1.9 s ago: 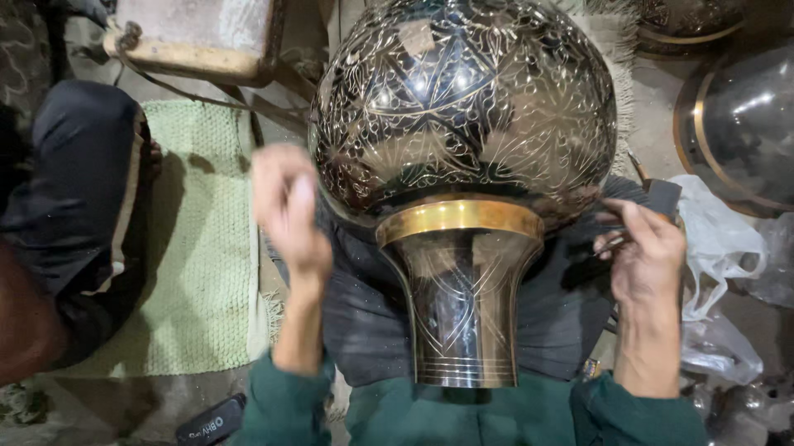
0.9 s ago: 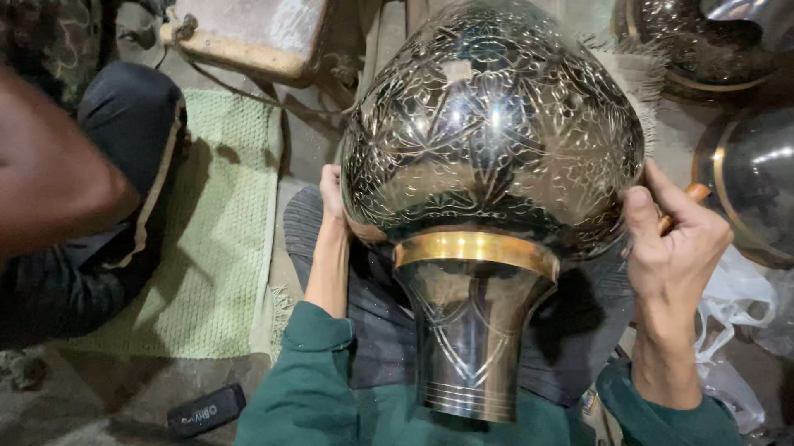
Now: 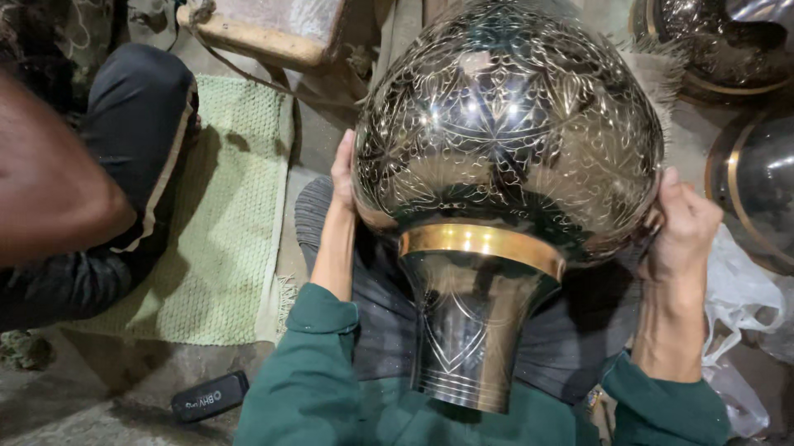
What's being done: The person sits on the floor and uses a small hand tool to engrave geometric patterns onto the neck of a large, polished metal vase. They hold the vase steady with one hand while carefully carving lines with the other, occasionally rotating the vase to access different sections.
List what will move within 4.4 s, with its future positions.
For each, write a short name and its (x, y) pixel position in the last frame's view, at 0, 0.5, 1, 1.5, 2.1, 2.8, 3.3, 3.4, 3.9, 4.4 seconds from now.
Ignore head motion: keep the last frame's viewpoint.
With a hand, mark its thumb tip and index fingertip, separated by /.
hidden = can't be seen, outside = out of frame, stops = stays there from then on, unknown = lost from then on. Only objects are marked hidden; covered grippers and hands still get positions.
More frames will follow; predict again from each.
large engraved metal vase with gold band: (499, 181) (512, 178) (482, 187) (480, 190) (484, 193) (486, 197) (490, 197) (492, 198) (495, 197) (507, 197)
orange-handled engraving tool: (651, 227) (618, 250) (561, 290) (551, 289) (553, 288) (551, 290) (560, 290) (562, 291) (568, 293) (584, 298)
left hand: (350, 132)/(384, 127) (356, 155)/(366, 132) (444, 405)/(422, 383) (438, 379)/(418, 385) (442, 377)/(417, 385) (444, 381)/(419, 389) (442, 385)/(419, 390) (442, 386)/(418, 391) (441, 387)/(418, 390) (443, 376)/(419, 386)
right hand: (673, 179)/(645, 200) (677, 206)/(675, 182) (504, 280)/(517, 267) (491, 270)/(499, 271) (493, 274)/(496, 272) (495, 283)/(494, 280) (508, 296)/(501, 290) (510, 298)/(503, 292) (519, 305)/(515, 298) (536, 313)/(535, 311)

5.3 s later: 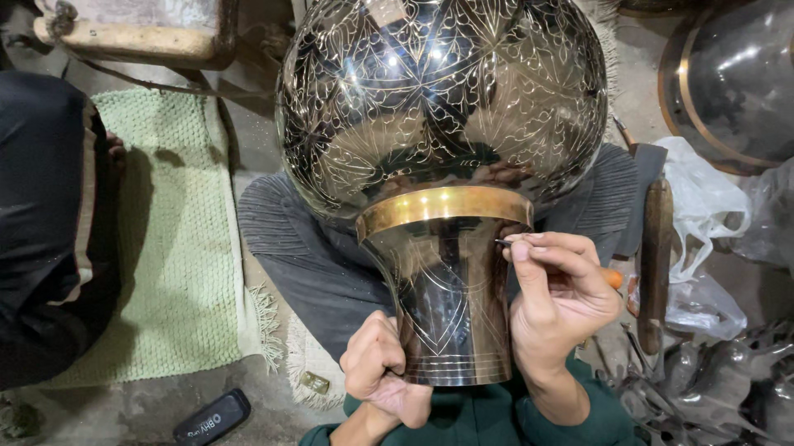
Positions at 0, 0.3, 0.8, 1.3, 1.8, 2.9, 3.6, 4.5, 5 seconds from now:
orange-handled engraving tool: (561, 261) (559, 263) (558, 265) (557, 270) (553, 276) (544, 290) (519, 250) (520, 247) (524, 244)
left hand: (418, 368)/(392, 371) (420, 370)/(392, 370) (418, 369)/(394, 372) (420, 366)/(392, 373) (420, 364)/(392, 373) (425, 357)/(395, 373) stops
right hand: (520, 248)/(533, 251) (519, 247)/(530, 255) (518, 249)/(531, 258) (515, 254)/(527, 267) (507, 262)/(520, 273) (493, 279)/(505, 289) (455, 239)/(462, 245) (467, 253)/(464, 257) (467, 258)/(472, 267)

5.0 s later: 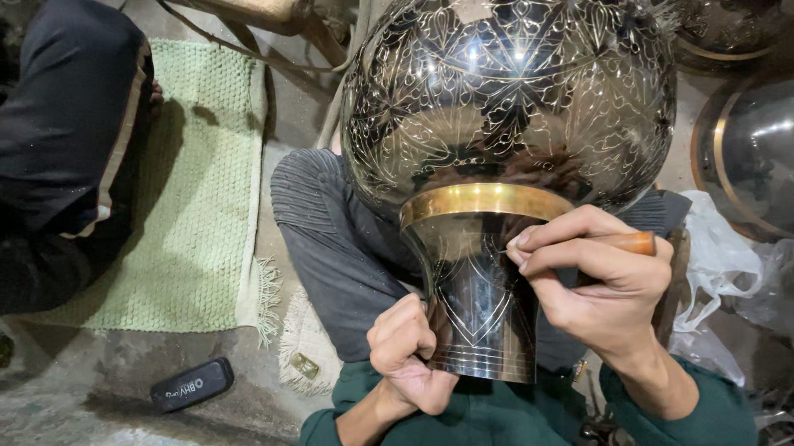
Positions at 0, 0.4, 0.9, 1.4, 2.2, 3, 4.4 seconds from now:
orange-handled engraving tool: (581, 247) (586, 249) (590, 252) (597, 256) (602, 275) (598, 279) (587, 291)
right hand: (518, 252)/(525, 260) (522, 253)/(532, 262) (536, 261)/(539, 267) (539, 263)/(552, 273) (553, 252)/(566, 268) (547, 257)/(558, 278) (531, 271)/(542, 288)

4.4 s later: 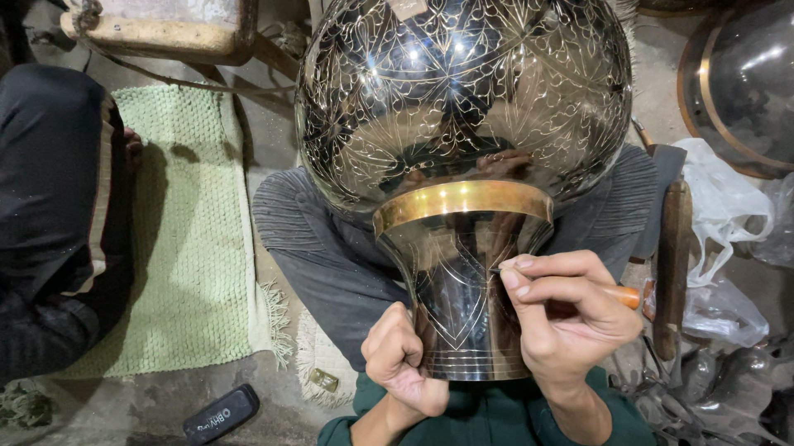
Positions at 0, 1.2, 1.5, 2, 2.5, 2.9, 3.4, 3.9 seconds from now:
large engraved metal vase with gold band: (464, 149) (473, 130) (471, 126) (476, 129) (474, 139) (469, 150) stops
orange-handled engraving tool: (568, 284) hidden hidden (688, 133) (631, 221) (578, 250) (583, 255) (576, 259)
left hand: (434, 345)/(409, 362) (304, 51)/(316, 19) (320, 59)/(326, 22) (319, 156)/(343, 140) (332, 240)/(327, 212) (458, 385)/(434, 367) (462, 392)/(431, 372) (442, 384)/(428, 371)
right hand: (510, 270)/(522, 287) (624, 165)/(583, 169) (619, 141)/(581, 138) (634, 119)/(670, 72) (569, 221)/(598, 193) (514, 246)/(529, 226) (512, 239)/(526, 246) (508, 241)/(519, 252)

